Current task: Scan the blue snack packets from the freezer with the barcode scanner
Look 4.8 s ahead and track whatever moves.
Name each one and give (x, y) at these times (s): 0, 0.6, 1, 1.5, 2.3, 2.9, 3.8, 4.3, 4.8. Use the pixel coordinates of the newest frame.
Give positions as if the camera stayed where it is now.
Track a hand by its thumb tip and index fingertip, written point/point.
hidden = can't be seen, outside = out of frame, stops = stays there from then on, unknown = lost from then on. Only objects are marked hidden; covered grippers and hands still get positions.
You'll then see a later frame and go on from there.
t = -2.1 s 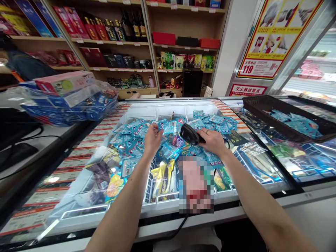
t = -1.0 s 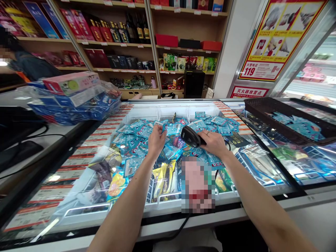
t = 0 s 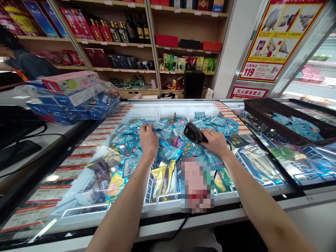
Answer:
blue snack packet: hidden hidden hidden (178, 127) (175, 131) (162, 125) (170, 127) (171, 128) (166, 124)
left hand: (154, 131)/(153, 124) (166, 136)/(169, 133) (168, 134)/(167, 132) (179, 129)/(179, 125) (177, 131)/(174, 127) (165, 126)/(157, 124) (172, 130)/(165, 127) (172, 131)/(166, 128) (169, 128)/(160, 121)

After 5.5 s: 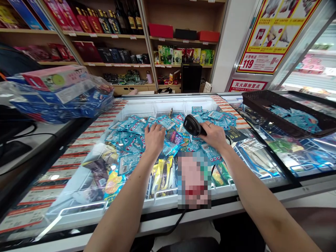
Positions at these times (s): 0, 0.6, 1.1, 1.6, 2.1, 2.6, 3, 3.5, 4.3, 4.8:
black barcode scanner: (194, 126) (195, 123) (196, 123) (195, 125) (189, 131) (189, 131) (189, 131) (188, 132) (192, 127) (197, 123)
blue snack packet: hidden (181, 134) (176, 130) (171, 125) (168, 124) (169, 125) (169, 125) (169, 126) (164, 124) (163, 128)
left hand: (166, 133)/(169, 131) (184, 135)/(186, 126) (176, 134)/(180, 129) (172, 128)/(169, 122) (164, 126)/(165, 121) (164, 126)/(165, 121) (164, 126)/(166, 121) (165, 127)/(166, 122) (160, 125)/(159, 118) (171, 133)/(171, 126)
right hand: (198, 133)/(200, 126) (201, 130)/(202, 124) (201, 131)/(203, 124) (200, 132)/(201, 125) (195, 138)/(195, 129) (195, 137)/(195, 130) (195, 138)/(195, 130) (195, 138)/(195, 131) (197, 134)/(198, 127) (202, 130)/(204, 123)

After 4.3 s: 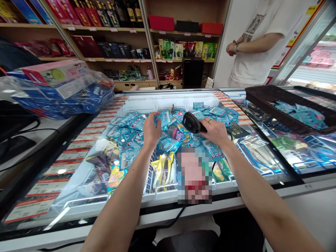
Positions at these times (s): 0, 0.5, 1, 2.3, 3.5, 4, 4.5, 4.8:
black barcode scanner: (193, 123) (198, 119) (201, 117) (205, 113) (203, 114) (203, 115) (202, 115) (197, 119)
blue snack packet: hidden hidden hidden (205, 137) (184, 127) (182, 121) (181, 115) (163, 108)
left hand: (160, 120)/(160, 114) (172, 129)/(171, 122) (165, 126)/(168, 125) (211, 147)/(202, 125) (180, 125)/(182, 119) unknown
right hand: (198, 130)/(199, 123) (203, 126)/(205, 119) (206, 124)/(208, 118) (210, 121)/(212, 115) (209, 122)/(210, 115) (207, 123)/(209, 116) (207, 123)/(209, 117) (203, 126)/(204, 118)

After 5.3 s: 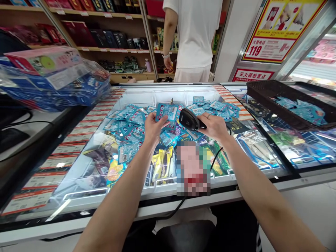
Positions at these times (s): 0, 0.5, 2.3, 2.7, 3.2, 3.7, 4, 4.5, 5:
black barcode scanner: (190, 120) (189, 123) (189, 122) (192, 119) (196, 115) (200, 111) (201, 111) (202, 110) (194, 117)
blue snack packet: (167, 113) (168, 114) (168, 115) (161, 113) (161, 119) hidden hidden hidden hidden
blue snack packet: hidden hidden hidden hidden hidden hidden (188, 127) (186, 122) (172, 117)
left hand: (168, 116)/(162, 116) (167, 116)/(164, 117) (168, 117)/(163, 115) (159, 114)/(156, 111) (173, 126)/(173, 118) (178, 124)/(178, 122) (198, 127)/(188, 125) (191, 120)/(186, 118) (169, 115)/(169, 110)
right hand: (198, 127)/(197, 119) (197, 128)/(196, 121) (197, 128)/(196, 121) (200, 125)/(199, 118) (202, 123)/(202, 116) (206, 120)/(208, 114) (206, 119)/(208, 113) (207, 119)/(208, 112) (202, 124)/(201, 117)

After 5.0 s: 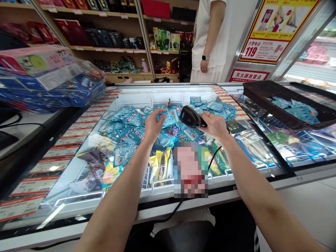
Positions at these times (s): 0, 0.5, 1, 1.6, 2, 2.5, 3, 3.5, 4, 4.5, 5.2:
black barcode scanner: (192, 118) (189, 122) (188, 122) (189, 121) (192, 118) (194, 116) (195, 115) (196, 115) (195, 115) (188, 123) (187, 128)
blue snack packet: (170, 118) (169, 119) (169, 119) (169, 119) (156, 116) (155, 120) hidden hidden hidden hidden hidden
blue snack packet: hidden hidden hidden hidden hidden hidden hidden (182, 128) (174, 122) (169, 117) (169, 116)
left hand: (166, 116)/(166, 111) (165, 116)/(168, 111) (165, 116)/(168, 111) (165, 116)/(167, 111) (152, 113)/(151, 108) (168, 124)/(169, 120) (174, 122)/(175, 121) (191, 132)/(183, 131) (170, 117)/(167, 118) (164, 116)/(163, 113) (163, 115)/(162, 113)
right hand: (199, 124)/(198, 117) (197, 127)/(195, 120) (197, 128)/(194, 121) (197, 127)/(195, 120) (199, 125)/(198, 118) (201, 124)/(201, 116) (203, 122)/(203, 115) (202, 122)/(202, 115) (202, 122)/(202, 115) (197, 128)/(194, 121) (194, 132)/(192, 125)

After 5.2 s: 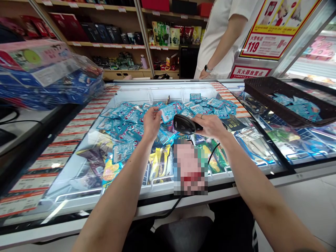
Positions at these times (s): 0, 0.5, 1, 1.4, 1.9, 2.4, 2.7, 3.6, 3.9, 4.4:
black barcode scanner: (186, 125) (185, 125) (190, 119) (191, 118) (194, 115) (194, 114) (195, 113) (189, 118) stops
blue snack packet: (167, 113) (167, 113) (159, 114) (151, 114) hidden hidden hidden hidden hidden hidden
blue snack packet: hidden hidden hidden hidden hidden (179, 124) (177, 120) (167, 113) stops
right hand: (193, 129)/(192, 122) (193, 129)/(191, 123) (198, 125)/(196, 118) (199, 124)/(198, 118) (201, 122)/(201, 116) (201, 121)/(201, 115) (201, 121)/(202, 113) (197, 124)/(196, 118) stops

